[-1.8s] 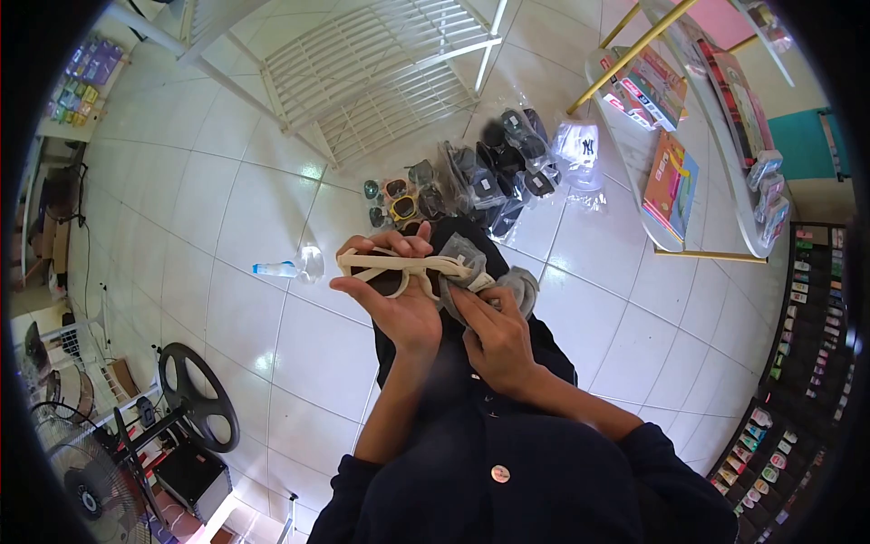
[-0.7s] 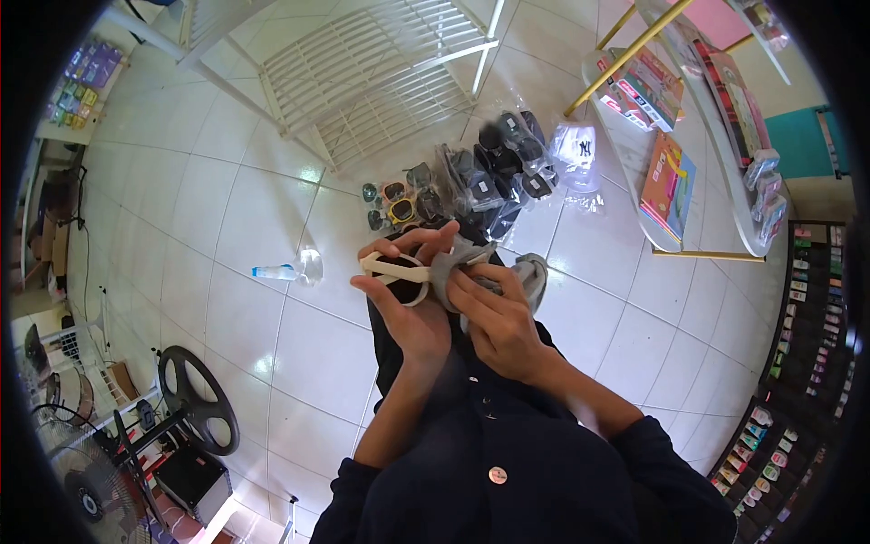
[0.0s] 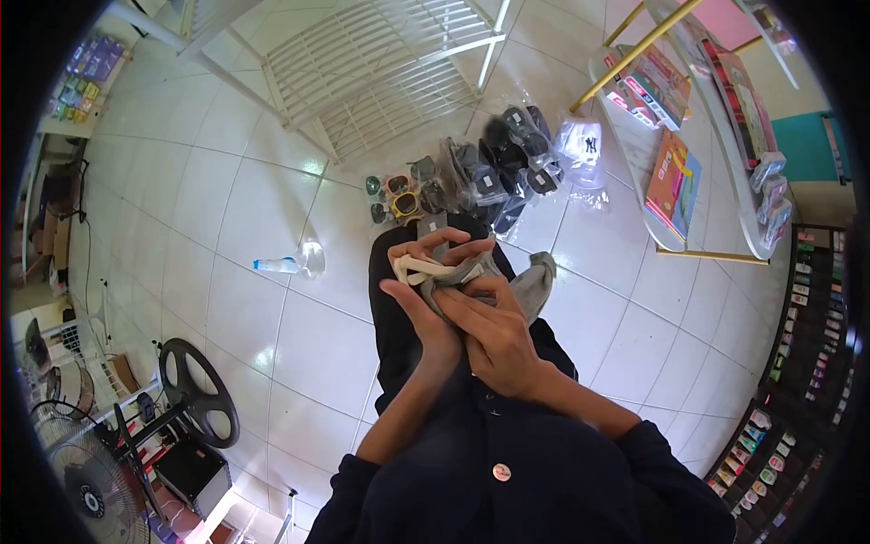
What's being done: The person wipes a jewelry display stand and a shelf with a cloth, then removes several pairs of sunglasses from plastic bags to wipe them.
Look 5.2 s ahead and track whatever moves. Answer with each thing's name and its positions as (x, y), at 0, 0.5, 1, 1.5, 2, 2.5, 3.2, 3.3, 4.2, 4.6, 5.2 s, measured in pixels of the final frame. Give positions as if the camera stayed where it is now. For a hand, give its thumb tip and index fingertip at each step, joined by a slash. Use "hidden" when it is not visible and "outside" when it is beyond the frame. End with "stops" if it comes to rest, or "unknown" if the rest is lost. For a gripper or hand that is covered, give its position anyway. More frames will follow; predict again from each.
cream-framed sunglasses: (424, 271) (432, 280) (440, 280) (439, 288) (466, 291) (473, 317) (467, 329) (469, 331) (478, 335) (472, 295) (469, 292)
grey cleaning cloth: (496, 280) (468, 290) (508, 308) (506, 293) (538, 290) (535, 307) (534, 247) (538, 247) (545, 250) (507, 246) (508, 247)
left hand: (373, 282)/(430, 256) (390, 305)/(418, 263) (356, 257)/(398, 256) (368, 250)/(389, 271) (398, 282)/(413, 287) (426, 305)/(445, 317) (502, 289)/(517, 293) (504, 291)/(520, 288) (503, 282)/(526, 285) (449, 229)/(506, 226) (451, 220)/(499, 221)
right hand: (467, 324)/(439, 291) (479, 337)/(439, 306) (509, 299)/(508, 259) (498, 305)/(494, 288) (524, 291)/(522, 277) (542, 262)/(521, 254) (513, 292)/(518, 277) (520, 298)/(530, 287) (536, 263)/(553, 249) (493, 300)/(491, 262) (492, 314)/(487, 283)

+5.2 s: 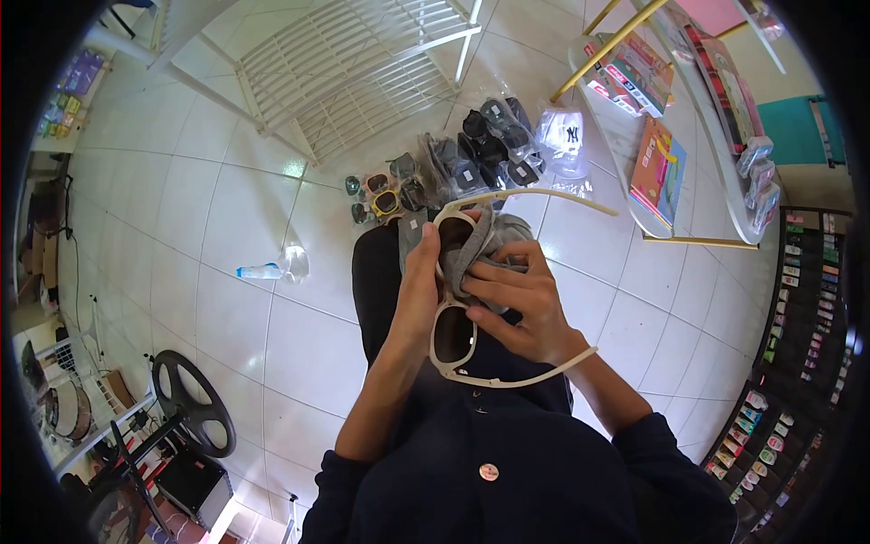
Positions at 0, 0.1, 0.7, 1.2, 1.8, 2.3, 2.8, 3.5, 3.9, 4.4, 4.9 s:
cream-framed sunglasses: (449, 292) (450, 291) (479, 319) (479, 322) (477, 298) (457, 276) (449, 273) (559, 265) (549, 263) (542, 257) (540, 259)
grey cleaning cloth: (487, 245) (492, 245) (544, 246) (506, 240) (532, 231) (569, 261) (504, 278) (537, 319) (532, 315) stops
clear plastic sleeve: (411, 238) (411, 238) (411, 238) (411, 238) (411, 238) (411, 238) (411, 238) (411, 238) (421, 234) (416, 237) (429, 248)
left hand: (426, 220)/(477, 218) (416, 218)/(468, 215) (475, 247)/(522, 265) (479, 251)/(518, 269) (451, 223)/(495, 219) (419, 212)/(440, 208) (390, 223)/(406, 208) (412, 244)/(417, 206) (413, 266)/(444, 259) (432, 259)/(401, 231) (423, 289)/(419, 244)
right hand: (474, 313)/(466, 282) (475, 323)/(465, 294) (584, 226)/(556, 220) (500, 278)/(505, 262) (499, 318)/(545, 208) (596, 317)/(605, 243) (484, 332)/(486, 319) (572, 282)/(563, 267) (565, 277)/(560, 268) (559, 270)/(555, 263) (562, 265)/(555, 268)

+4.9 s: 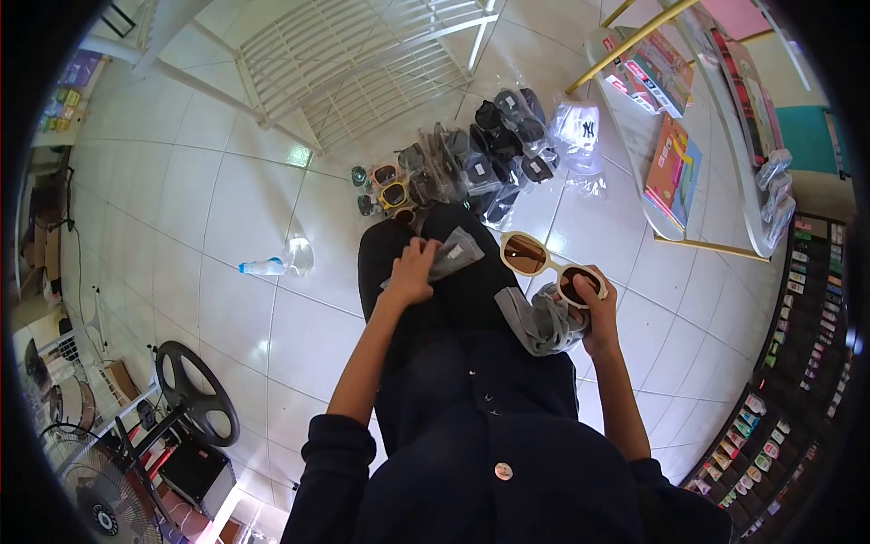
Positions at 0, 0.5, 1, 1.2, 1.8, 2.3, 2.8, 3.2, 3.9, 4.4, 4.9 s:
cream-framed sunglasses: (555, 267) (580, 263) (556, 276) (555, 277) (489, 286) (500, 267) hidden hidden hidden hidden hidden
grey cleaning cloth: (544, 320) (571, 310) (572, 319) (575, 321) (529, 328) (530, 317) outside (614, 126) (511, 239) (488, 277) (498, 246)
clear plastic sleeve: (442, 258) (445, 270) (485, 277) (472, 278) (495, 287) (509, 277) hidden hidden hidden hidden hidden
amber-tinted sunglasses: hidden (436, 162) (436, 162) (436, 162) (436, 162) (436, 162) (436, 162) (436, 162) (436, 162) (425, 145) (419, 155)
clear plastic sleeve: hidden (436, 162) (436, 162) (436, 162) (436, 162) (436, 162) (436, 162) (436, 162) (436, 162) (425, 144) (423, 154)
left hand: (431, 287)/(428, 240) (485, 258)/(469, 229) (497, 282)/(491, 252) (490, 280)/(487, 253) (502, 297)/(491, 269) (507, 285)/(506, 239) unknown
right hand: (578, 275)/(569, 276) (610, 263)/(594, 268) (591, 261)/(578, 274) (586, 263)/(575, 275) (512, 279)/(512, 280) (506, 265)/(500, 258) unknown

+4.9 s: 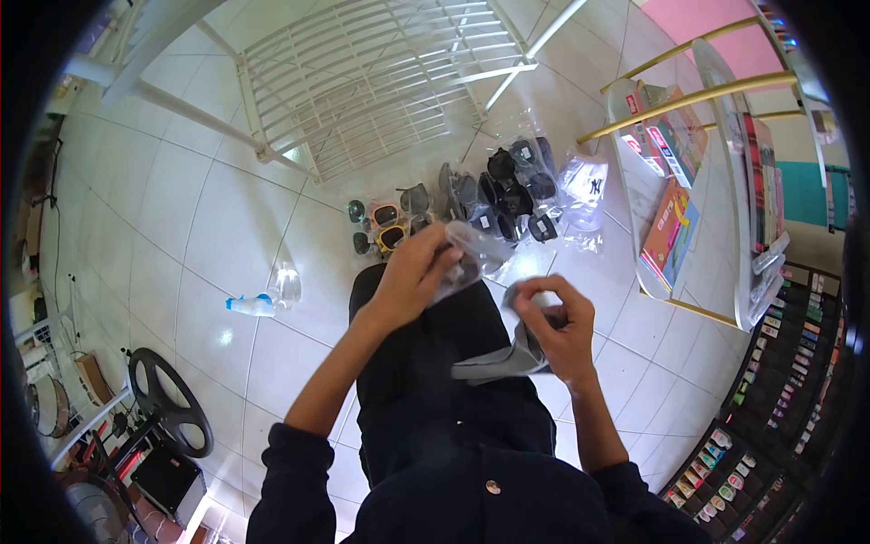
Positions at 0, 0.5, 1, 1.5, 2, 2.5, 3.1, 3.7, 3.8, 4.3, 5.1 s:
grey cleaning cloth: (517, 347) (510, 397) (502, 407) (514, 394) (517, 383) (517, 380) (538, 365) (576, 391) (575, 397) (547, 395) (544, 372)
amber-tinted sunglasses: (459, 265) (475, 392) (459, 399) (475, 373) (474, 363) (489, 346) (532, 336) (562, 395) (565, 421) (525, 419) (527, 422)
clear plastic sleeve: (462, 261) (465, 391) (443, 399) (471, 372) (462, 364) (461, 343) (432, 343) (459, 448) stops
left hand: (458, 253)/(457, 242) (477, 345)/(475, 330) (469, 355)/(466, 342) (439, 380)/(432, 345) (417, 366)/(415, 352) (425, 357)/(415, 332) (386, 359)/(375, 329) (500, 375)/(497, 346) (516, 381)/(509, 352) (480, 346)/(504, 327) (500, 356)/(513, 332)
right hand: (519, 305)/(524, 298) (497, 347)/(493, 344) (474, 378)/(477, 369) (504, 351)/(504, 346) (522, 340)/(518, 334) (526, 327)/(522, 325) (565, 320)/(559, 317) (597, 355)/(591, 345) (591, 364)/(590, 353) (528, 422)/(523, 424) (530, 349)/(535, 327)

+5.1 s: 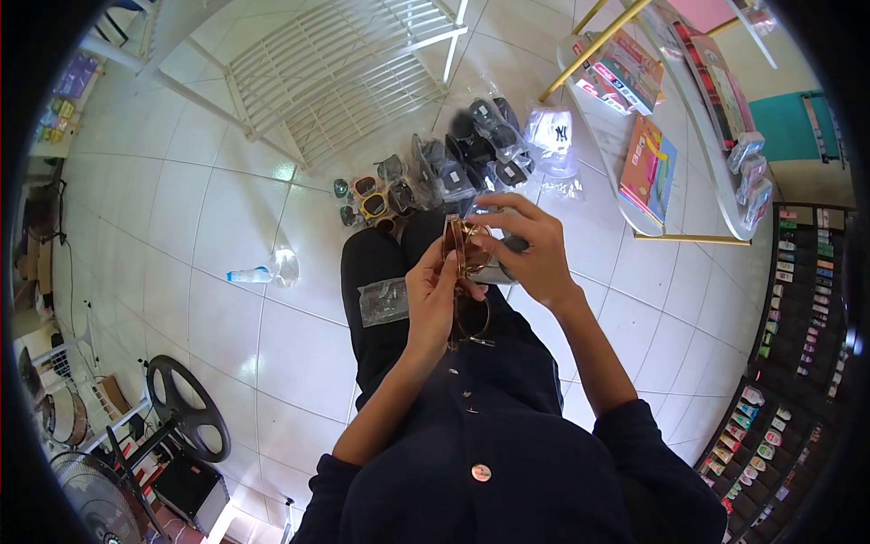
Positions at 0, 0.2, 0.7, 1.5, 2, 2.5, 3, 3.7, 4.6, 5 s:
grey cleaning cloth: (500, 261) (502, 260) (519, 259) (449, 218) (508, 225) (527, 247) (537, 270) (486, 262) (513, 305) (517, 311)
amber-tinted sunglasses: (465, 276) (467, 277) (462, 278) (459, 265) (467, 267) (472, 274) (476, 280) (468, 277) (487, 249) (487, 254)
left hand: (452, 250)/(465, 231) (457, 252)/(469, 235) (447, 245)/(467, 235) (444, 242)/(459, 216) (447, 237)/(464, 211) (508, 262)/(493, 225) (508, 260)/(499, 233) (412, 221)/(478, 207) (444, 241)/(429, 208) (478, 263)/(475, 262)
right hand: (481, 239)/(478, 213) (481, 245)/(477, 226) (537, 210)/(527, 207) (492, 252)/(476, 236) (509, 241)/(495, 221) (526, 234)/(524, 217) (548, 294)/(548, 272) (506, 283)/(490, 265) (502, 268)/(507, 250) (504, 243)/(496, 232)

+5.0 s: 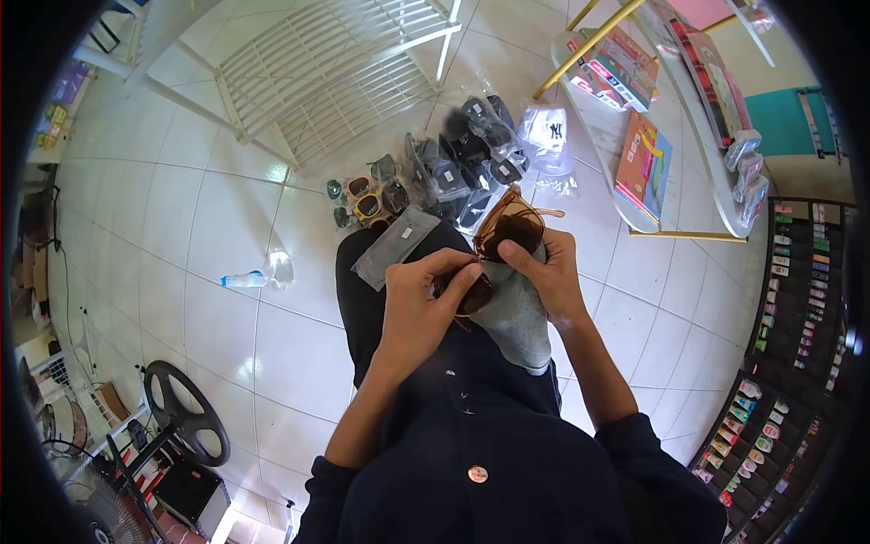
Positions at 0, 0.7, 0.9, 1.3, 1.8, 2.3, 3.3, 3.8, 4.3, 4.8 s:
grey cleaning cloth: (515, 316) (519, 313) (521, 314) (521, 314) (519, 323) (534, 274) (500, 253) (520, 275) (517, 263) (516, 262)
amber-tinted sunglasses: (484, 258) (486, 252) (487, 253) (487, 255) (477, 261) (461, 262) (467, 268) (471, 277) (469, 274) (448, 240)
left hand: (475, 267)/(472, 266) (476, 282)/(477, 261) (477, 283)/(477, 261) (474, 283)/(477, 262) (467, 286)/(472, 267) (468, 272)/(454, 273) (472, 289)/(457, 287) (474, 288)/(465, 286) (468, 284)/(464, 285) (441, 240)/(451, 211)
right hand: (501, 247)/(492, 236) (512, 229)/(495, 228) (514, 223)/(497, 227) (510, 222)/(490, 231) (503, 231)/(480, 237) (536, 267)/(527, 248) (512, 271)/(503, 248) (502, 252)/(504, 225) (487, 268)/(506, 216) (521, 260)/(526, 247)

